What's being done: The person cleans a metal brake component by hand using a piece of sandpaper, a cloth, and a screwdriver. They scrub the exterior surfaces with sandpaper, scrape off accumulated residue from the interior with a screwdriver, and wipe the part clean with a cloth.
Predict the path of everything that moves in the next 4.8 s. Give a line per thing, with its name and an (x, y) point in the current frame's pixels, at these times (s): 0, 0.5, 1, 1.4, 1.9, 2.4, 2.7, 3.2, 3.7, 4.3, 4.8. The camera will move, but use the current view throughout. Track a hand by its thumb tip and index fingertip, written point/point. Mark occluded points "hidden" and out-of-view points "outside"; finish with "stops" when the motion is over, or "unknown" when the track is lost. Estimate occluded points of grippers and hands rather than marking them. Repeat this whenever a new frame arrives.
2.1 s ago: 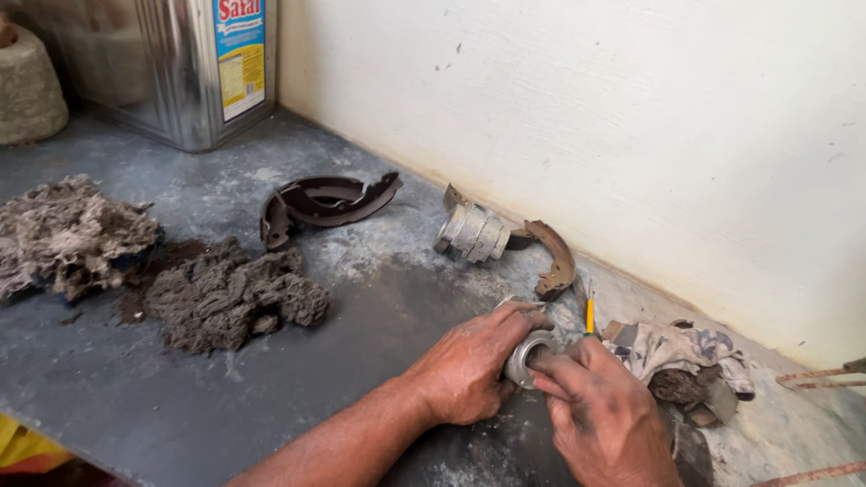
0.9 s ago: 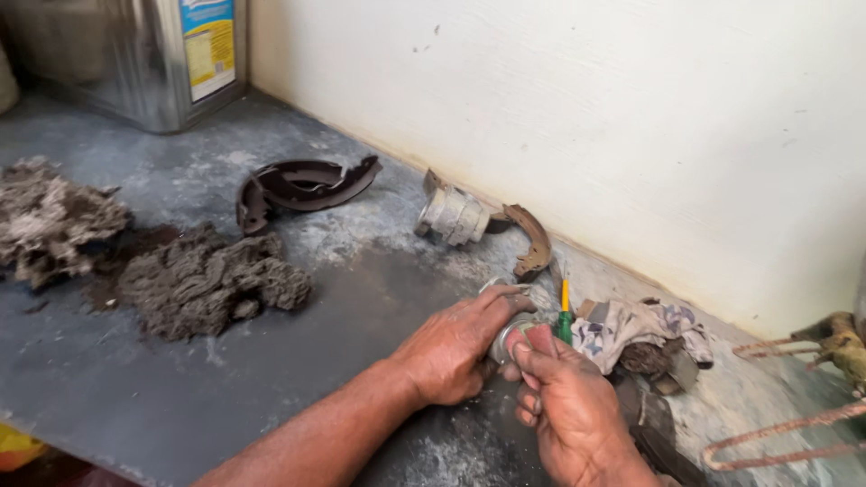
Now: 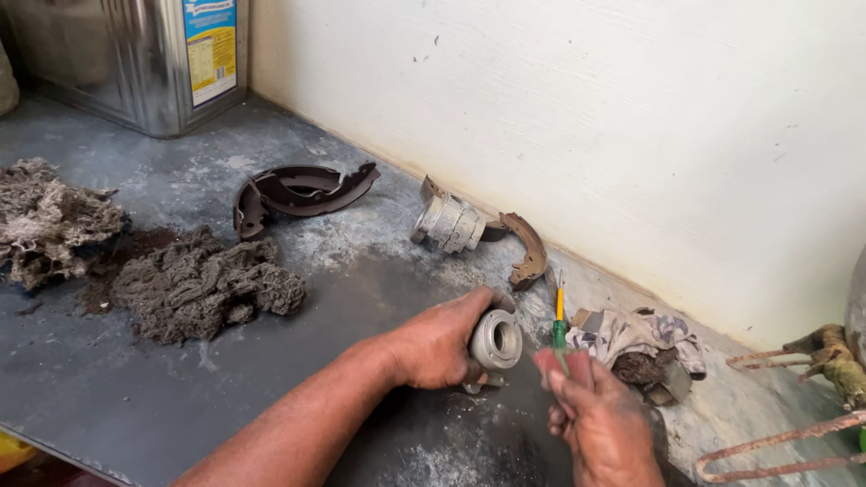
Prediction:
silver cylindrical metal brake housing: (494, 341) (489, 344) (499, 354) (504, 360) (505, 369) (497, 359) (489, 357) (497, 359) stops
folded red sandpaper: (562, 367) (522, 359) (523, 371) (524, 380) (519, 396) (579, 379) (555, 403) (557, 411) (541, 356) (509, 340) (546, 356)
left hand: (490, 386)/(508, 308) (480, 382)/(510, 315) (493, 376)/(524, 324) (497, 389)/(528, 334) (494, 402)/(525, 348) (479, 398)/(504, 335) (483, 405)/(508, 306) (499, 414)/(508, 307) (498, 417)/(491, 341) (498, 411)/(492, 331) (495, 413)/(487, 338)
right hand: (559, 379)/(555, 364) (527, 359)/(509, 341) (531, 388)/(519, 364) (535, 391)/(520, 375) (524, 397)/(522, 388) (572, 388)/(562, 370) (547, 408)/(545, 396) (557, 416)/(550, 401) (547, 363)/(527, 354) (502, 355)/(498, 346) (545, 362)/(541, 346)

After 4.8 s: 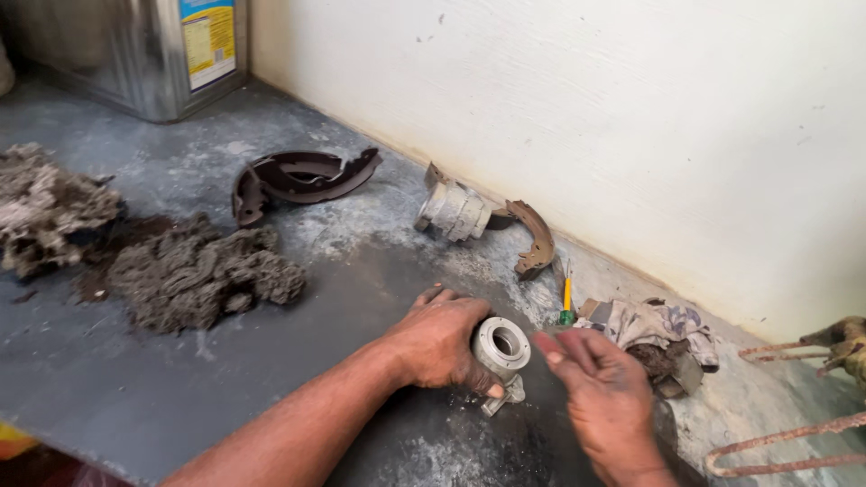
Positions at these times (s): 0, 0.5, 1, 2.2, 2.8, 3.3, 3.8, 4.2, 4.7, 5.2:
silver cylindrical metal brake housing: (499, 350) (503, 349) (494, 341) (493, 337) (489, 339) (500, 344) (505, 344) (503, 334) (500, 330) (482, 334)
folded red sandpaper: (551, 346) (543, 375) (494, 344) (493, 359) (499, 343) (508, 364) (523, 384) (535, 399) (543, 406) (543, 406)
dirty white patterned cloth: (647, 327) (647, 327) (647, 327) (647, 327) (647, 327) (647, 327) (647, 327) (647, 327) (660, 323) (542, 321)
left hand: (497, 405)/(489, 328) (498, 396)/(498, 325) (501, 401)/(492, 327) (483, 362)/(490, 322) (476, 369)/(495, 312) (490, 390)/(488, 325) (506, 400)/(494, 325) (500, 376)/(492, 315) (508, 383)/(489, 313) (488, 364)/(479, 318)
right hand: (550, 353)/(545, 336) (551, 391)/(539, 376) (504, 364)/(497, 351) (463, 395)/(509, 316) (477, 357)/(515, 302) (478, 399)/(525, 330) (515, 360)/(548, 313) (545, 401)/(551, 372) (704, 326)/(719, 324) (489, 319)/(497, 303)

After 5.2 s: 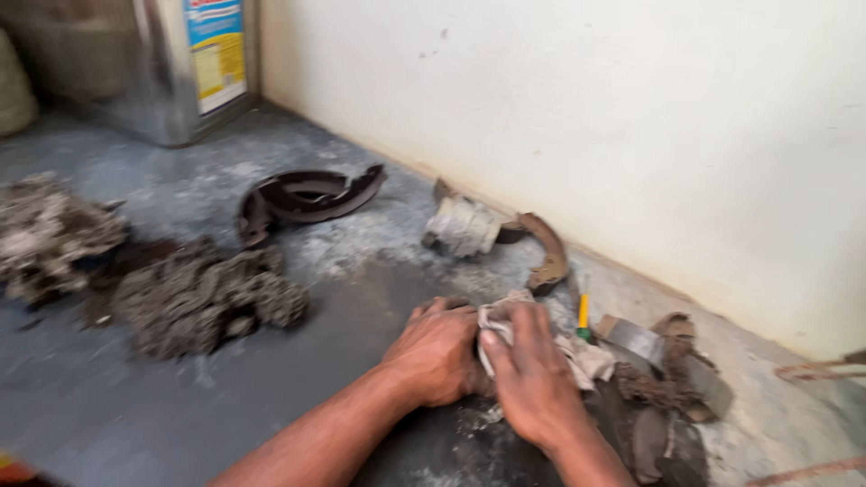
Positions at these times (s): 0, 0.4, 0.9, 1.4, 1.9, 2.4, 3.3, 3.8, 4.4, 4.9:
silver cylindrical metal brake housing: (486, 354) (496, 356) (507, 352) (494, 364) (494, 356) (508, 353) (530, 347) (527, 334) (529, 329) (533, 337)
dirty white patterned cloth: (548, 341) (520, 324) (555, 358) (537, 358) (531, 352) (595, 386) (585, 392) (608, 390) (602, 383) (608, 397)
left hand: (492, 387)/(484, 337) (507, 410)/(491, 321) (512, 408)/(492, 322) (486, 391)/(489, 326) (504, 407)/(484, 329) (505, 406)/(489, 334) (538, 365)/(538, 299) (543, 340)/(518, 271) (536, 339)/(498, 274) (544, 340)/(531, 312)
right hand: (493, 339)/(502, 321) (492, 315)/(492, 307) (537, 368)/(543, 364) (483, 358)/(485, 345) (490, 323)/(502, 322) (634, 380)/(639, 381) (603, 380)/(590, 387) (509, 400)/(529, 358) (530, 381)/(541, 362) (538, 386)/(544, 360)

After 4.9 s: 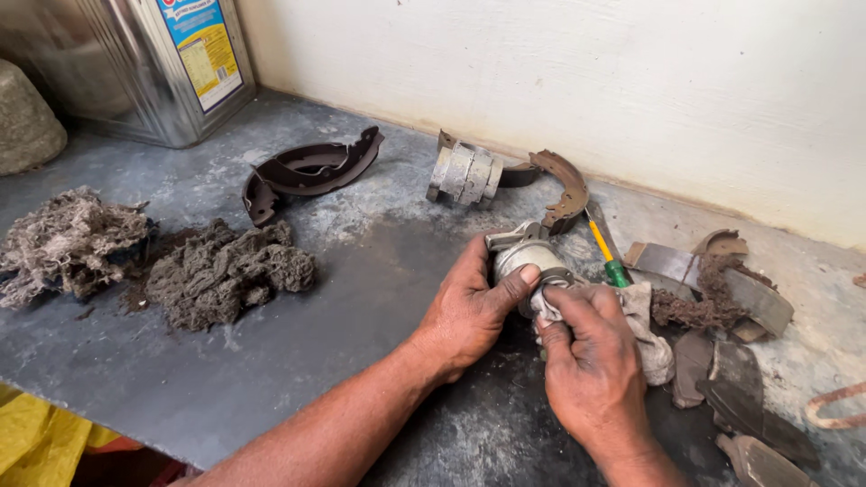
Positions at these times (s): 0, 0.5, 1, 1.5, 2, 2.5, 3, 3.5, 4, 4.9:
silver cylindrical metal brake housing: (529, 268) (537, 267) (602, 257) (549, 260) (524, 268) (507, 258) (528, 268) (507, 246) (512, 261) (500, 245)
dirty white patterned cloth: (616, 318) (580, 313) (591, 317) (543, 329) (531, 325) (587, 319) (626, 319) (614, 319) (632, 321) (636, 283)
left hand: (536, 267)/(527, 243) (552, 270)/(540, 251) (561, 278)/(523, 207) (545, 257)/(559, 246) (512, 234)/(532, 257) (486, 214)/(524, 254) (530, 243)/(533, 272) (462, 205)/(530, 246) (466, 223)/(539, 265) (453, 214)/(526, 248)
right hand: (543, 319)/(549, 292) (517, 334)/(547, 301) (613, 275)/(609, 263) (556, 305)/(539, 277) (542, 328)/(531, 294) (595, 315)/(599, 288) (535, 324)/(535, 296) (691, 282)/(652, 258) (712, 272)/(671, 260) (658, 274)/(644, 259)

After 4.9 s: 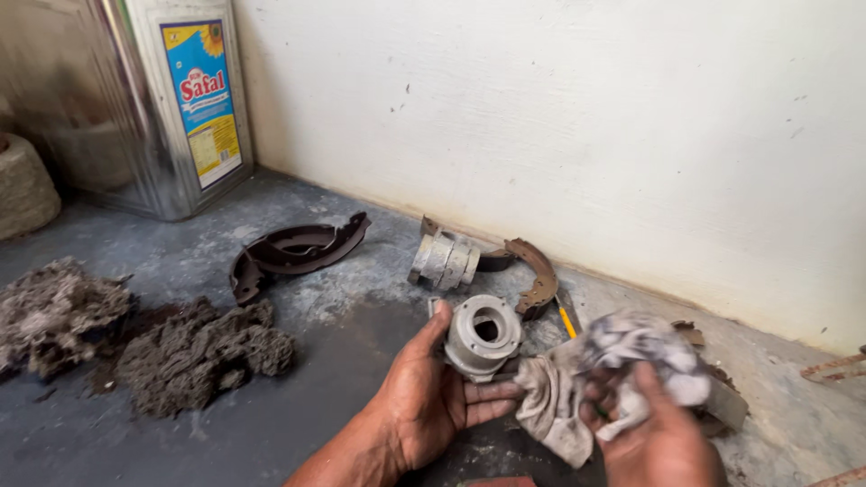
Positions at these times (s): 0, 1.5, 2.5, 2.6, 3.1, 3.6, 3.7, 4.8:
silver cylindrical metal brake housing: (482, 335) (490, 343) (523, 361) (530, 360) (520, 372) (548, 373) (550, 373) (557, 368)
dirty white patterned cloth: (609, 376) (616, 411) (626, 417) (587, 414) (623, 410) (568, 448) stops
left hand: (439, 305)/(506, 339) (456, 309)/(506, 347) (511, 345)/(529, 353) (512, 345)/(533, 351) (512, 341)/(502, 384) (545, 388)/(521, 332) (553, 407)/(519, 328) (547, 450)/(519, 308)
right hand: (628, 370)/(616, 352) (656, 406)/(680, 380) (554, 437)/(578, 360) (584, 433)/(586, 364) (508, 420)/(526, 388) (594, 397)/(634, 362) (600, 396)/(634, 363) (616, 394)/(637, 364)

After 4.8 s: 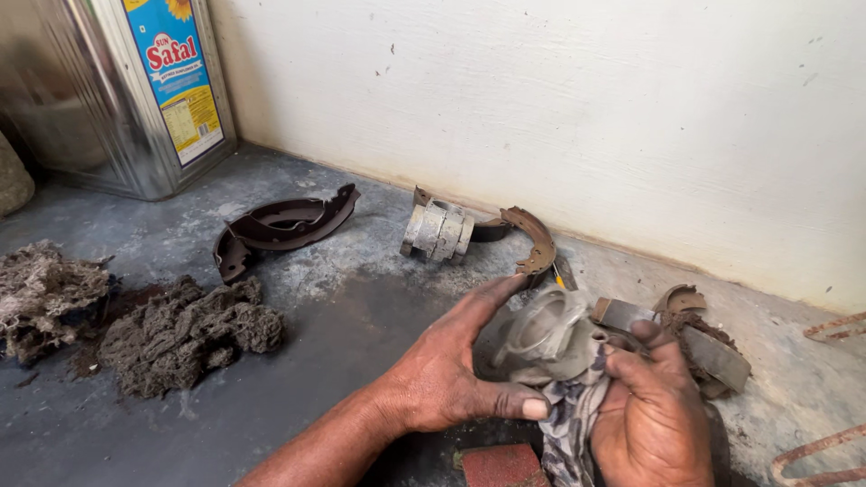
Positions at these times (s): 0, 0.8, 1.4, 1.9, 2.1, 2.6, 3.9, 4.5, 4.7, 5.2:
silver cylindrical metal brake housing: (552, 337) (487, 314) (492, 330) (488, 329) (487, 332) (470, 337) (495, 320) (491, 309) (499, 310) (486, 315)
dirty white patterned cloth: (571, 417) (578, 383) (595, 382) (590, 382) (584, 384) (586, 377) (593, 367) (505, 393) (501, 404) (624, 379)
left hand: (542, 418)/(511, 276) (441, 268)/(501, 306) (448, 281)/(523, 323) (444, 277)/(525, 310) (443, 279)/(526, 309) (436, 271)/(515, 308) (473, 287)/(505, 320) (470, 287)/(497, 324) (472, 286)/(503, 321) (454, 271)/(501, 307)
right hand: (613, 360)/(634, 329) (604, 364)/(631, 334) (638, 371)/(657, 351) (627, 367)/(641, 350) (618, 369)/(627, 351) (609, 368)/(618, 355) (525, 384)/(516, 346) (509, 381)/(505, 341) (511, 379)/(501, 346) (669, 364)/(667, 329)

